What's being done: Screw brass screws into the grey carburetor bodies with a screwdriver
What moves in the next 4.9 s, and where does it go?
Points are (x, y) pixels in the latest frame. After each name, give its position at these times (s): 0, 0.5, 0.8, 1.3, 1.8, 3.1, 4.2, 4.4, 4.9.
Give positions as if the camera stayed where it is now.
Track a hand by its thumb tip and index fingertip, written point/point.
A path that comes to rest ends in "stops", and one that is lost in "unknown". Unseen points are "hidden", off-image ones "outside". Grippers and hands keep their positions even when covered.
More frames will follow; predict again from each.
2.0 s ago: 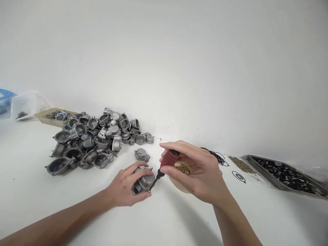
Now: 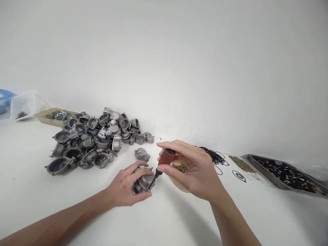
red-handled screwdriver: (161, 166) (161, 165) (159, 166) (158, 166) (163, 162) (158, 165) (152, 164) (153, 165) (150, 163)
right hand: (159, 166)/(156, 147) (158, 165)/(155, 147) (157, 166)/(154, 148) (156, 167)/(152, 149) (162, 163)/(161, 144) (156, 165)/(154, 146) (154, 162)/(147, 146) (151, 166)/(149, 147) (152, 165)/(146, 143)

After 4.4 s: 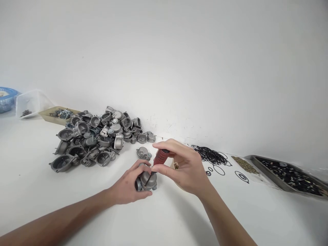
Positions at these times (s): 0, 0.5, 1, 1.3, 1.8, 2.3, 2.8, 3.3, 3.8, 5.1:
red-handled screwdriver: (156, 164) (153, 163) (154, 163) (155, 163) (154, 164) (159, 158) (208, 157) (201, 171) (196, 176) (196, 176)
grey carburetor body: (147, 180) (146, 179) (146, 179) (146, 179) (147, 179) (145, 177) (146, 177) (147, 179) (150, 188) (255, 182)
left hand: (149, 193)/(153, 171) (149, 193)/(153, 169) (149, 192)/(153, 172) (149, 192)/(153, 172) (150, 193)/(152, 173) (149, 190)/(149, 173) (149, 196)/(149, 162) (147, 203)/(151, 161) (146, 206)/(153, 163) (143, 197)/(155, 195)
right hand: (154, 165)/(152, 146) (155, 164)/(150, 142) (153, 166)/(152, 144) (154, 164)/(152, 144) (155, 166)/(154, 148) (159, 157)/(159, 141) (207, 156)/(213, 155) (198, 169)/(196, 160) (151, 203)/(151, 174) (244, 178)/(259, 175)

